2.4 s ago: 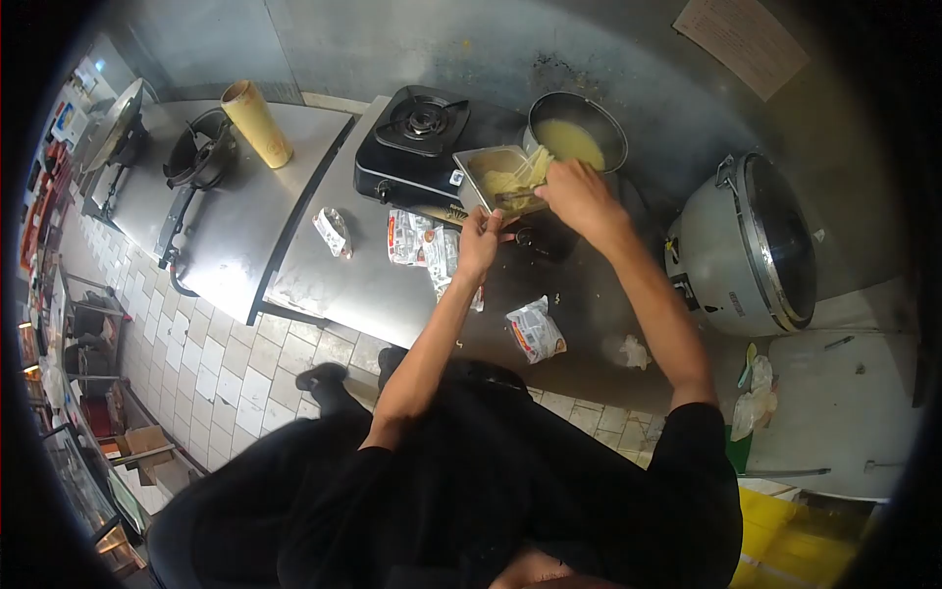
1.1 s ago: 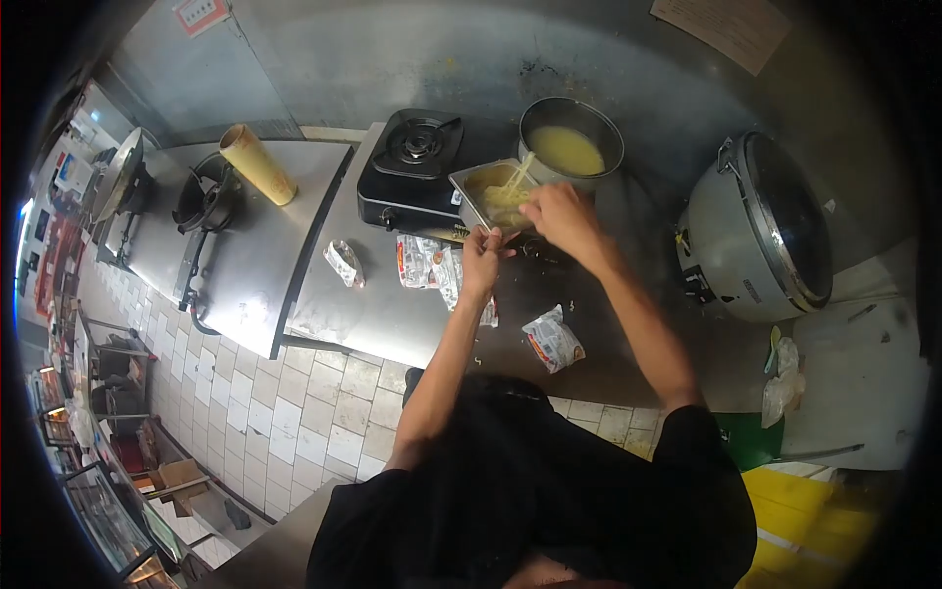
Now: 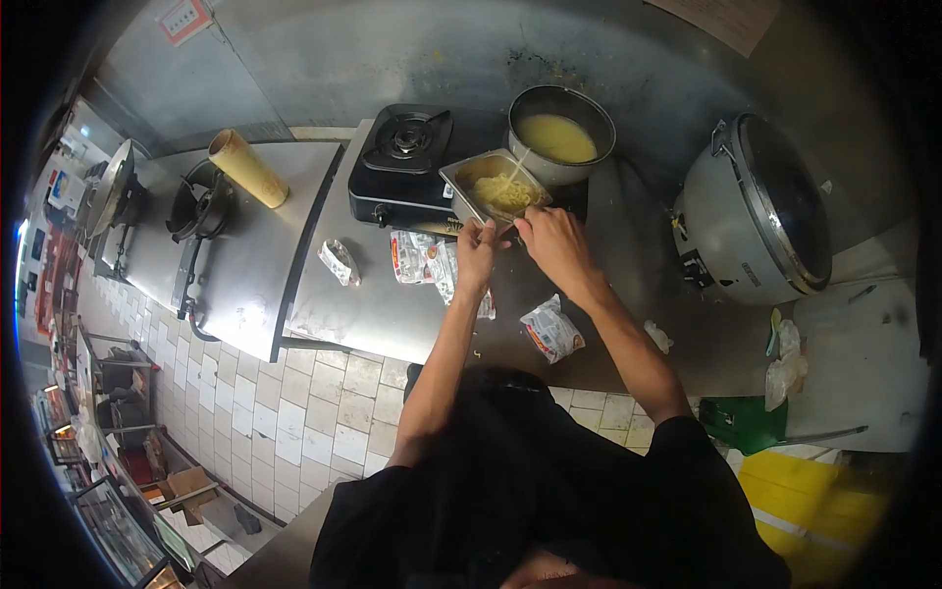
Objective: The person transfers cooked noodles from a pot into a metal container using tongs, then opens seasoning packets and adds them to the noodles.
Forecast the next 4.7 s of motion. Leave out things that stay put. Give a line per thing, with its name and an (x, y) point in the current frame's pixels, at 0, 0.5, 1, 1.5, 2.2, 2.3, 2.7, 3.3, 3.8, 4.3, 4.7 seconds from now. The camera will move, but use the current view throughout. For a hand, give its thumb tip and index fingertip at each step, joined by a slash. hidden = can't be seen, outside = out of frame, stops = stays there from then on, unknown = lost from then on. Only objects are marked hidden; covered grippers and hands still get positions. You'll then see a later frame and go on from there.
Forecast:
metal tongs: (505, 215) (540, 137) (582, 122) (550, 139) (574, 148) (571, 148) (571, 149) (513, 195) (512, 182) (550, 182) (535, 163)
right hand: (521, 219)/(534, 223) (569, 128)/(589, 132) (582, 109)/(605, 111) (559, 130)/(573, 132) (594, 149)/(601, 148) (593, 151)/(601, 150) (595, 158)/(602, 155) (528, 203)/(533, 192) (530, 188)/(541, 178) (564, 190)/(586, 196) (545, 172)/(564, 181)

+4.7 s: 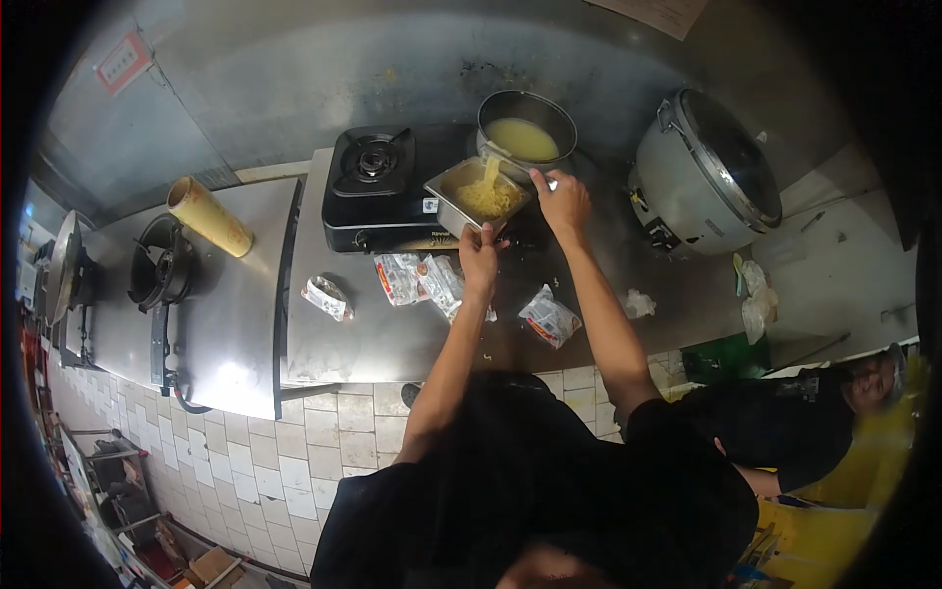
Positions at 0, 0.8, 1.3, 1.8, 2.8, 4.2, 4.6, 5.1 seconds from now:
metal tongs: (521, 165) (510, 200) (525, 173) (507, 173) (555, 113) (547, 138) (541, 141) (488, 201)
right hand: (533, 172)/(549, 178) (529, 199)/(552, 198) (540, 179)/(560, 180) (524, 185)/(533, 185) (568, 107)/(586, 99) (573, 132)/(573, 137) (565, 136)/(565, 136) (506, 201)/(516, 192)

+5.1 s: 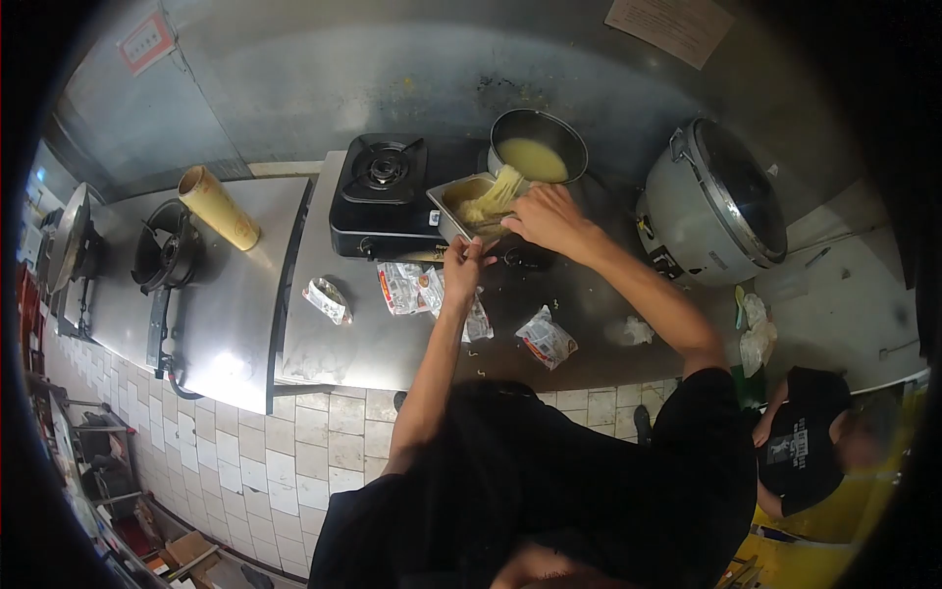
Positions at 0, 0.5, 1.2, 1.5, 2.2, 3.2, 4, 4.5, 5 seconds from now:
metal tongs: (493, 221) (513, 193) (555, 166) (535, 170) (555, 152) (506, 206) (521, 185) (491, 226) (539, 204)
right hand: (511, 222)/(522, 214) (538, 189)/(549, 175) (567, 152)/(583, 154) (546, 162)/(553, 158) (580, 148)/(580, 151) (527, 213)/(545, 205) (534, 198)/(544, 203) (509, 233)/(517, 234) (550, 207)/(566, 211)

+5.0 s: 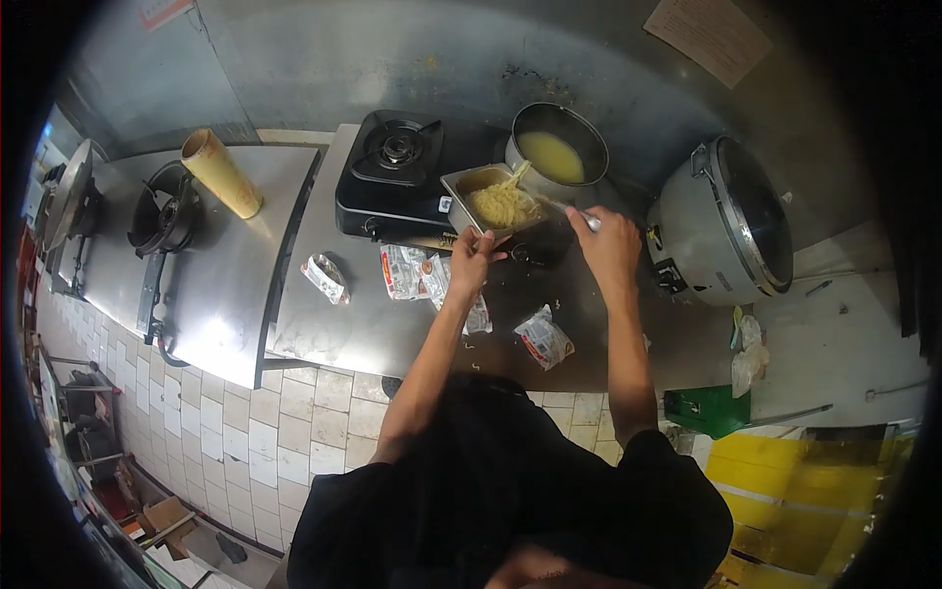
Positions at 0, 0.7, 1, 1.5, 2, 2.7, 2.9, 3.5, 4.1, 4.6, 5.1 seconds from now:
metal tongs: (559, 206) (532, 213) (537, 183) (505, 221) (595, 137) (555, 163) (556, 162) (572, 149) (521, 195) (556, 207) (559, 192)
right hand: (570, 212)/(586, 217) (548, 221)/(561, 225) (553, 197)/(565, 200) (525, 235)/(536, 233) (612, 135)/(633, 147) (557, 155)/(571, 148) (564, 158)/(573, 155) (597, 138)/(607, 150) (537, 186)/(549, 185) (577, 207)/(594, 212) (572, 200)/(585, 209)

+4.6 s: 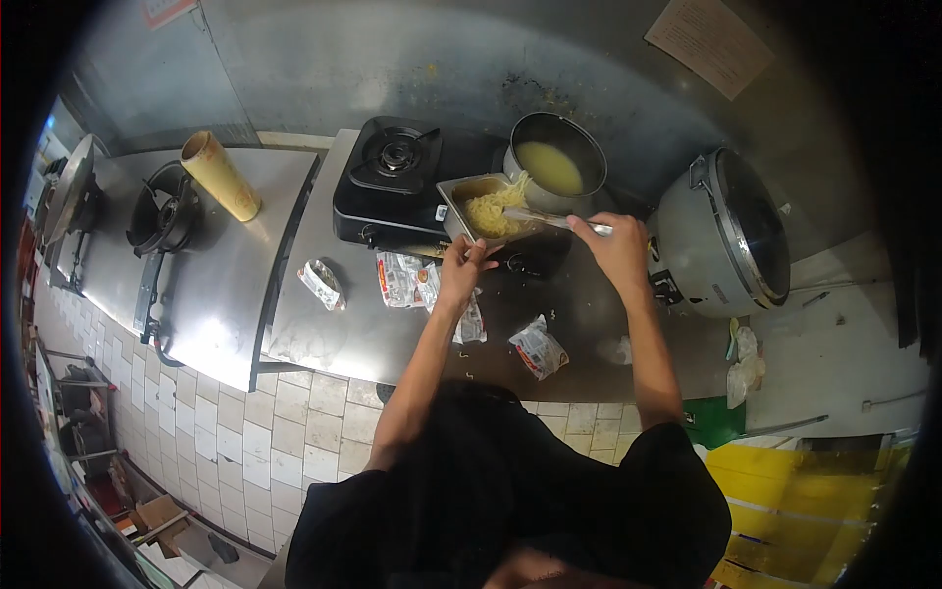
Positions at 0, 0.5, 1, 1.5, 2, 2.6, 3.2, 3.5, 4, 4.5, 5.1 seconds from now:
metal tongs: (552, 219) (556, 204) (512, 224) (556, 210) (508, 219) (572, 217) (592, 142) (560, 145) (560, 181) (563, 161) (508, 207)
right hand: (572, 220)/(589, 225) (568, 212)/(581, 222) (536, 237)/(543, 241) (568, 214)/(582, 224) (530, 228)/(540, 235) (602, 225)/(600, 239) (614, 144)/(620, 141) (576, 143)/(584, 141) (574, 174)/(574, 170) (597, 156)/(597, 160) (540, 206)/(541, 199)

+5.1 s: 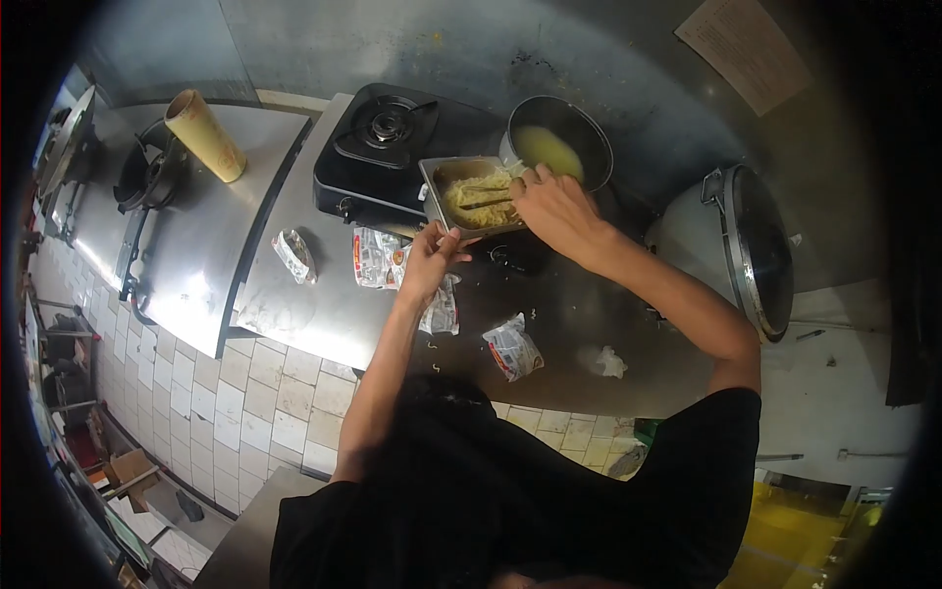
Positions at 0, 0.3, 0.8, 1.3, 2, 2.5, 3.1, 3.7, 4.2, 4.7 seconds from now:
metal tongs: (490, 197) (524, 186) (576, 155) (545, 168) (497, 181) (557, 172) (507, 161) (540, 124) (547, 134) (559, 163)
right hand: (527, 201)/(529, 192) (567, 187)/(575, 177) (588, 149)/(602, 146) (561, 161)/(575, 163) (526, 175)/(540, 165) (580, 172)/(583, 154) (532, 148)/(538, 148) (579, 131)/(593, 120) (561, 134)/(570, 135) (577, 164)/(581, 164)

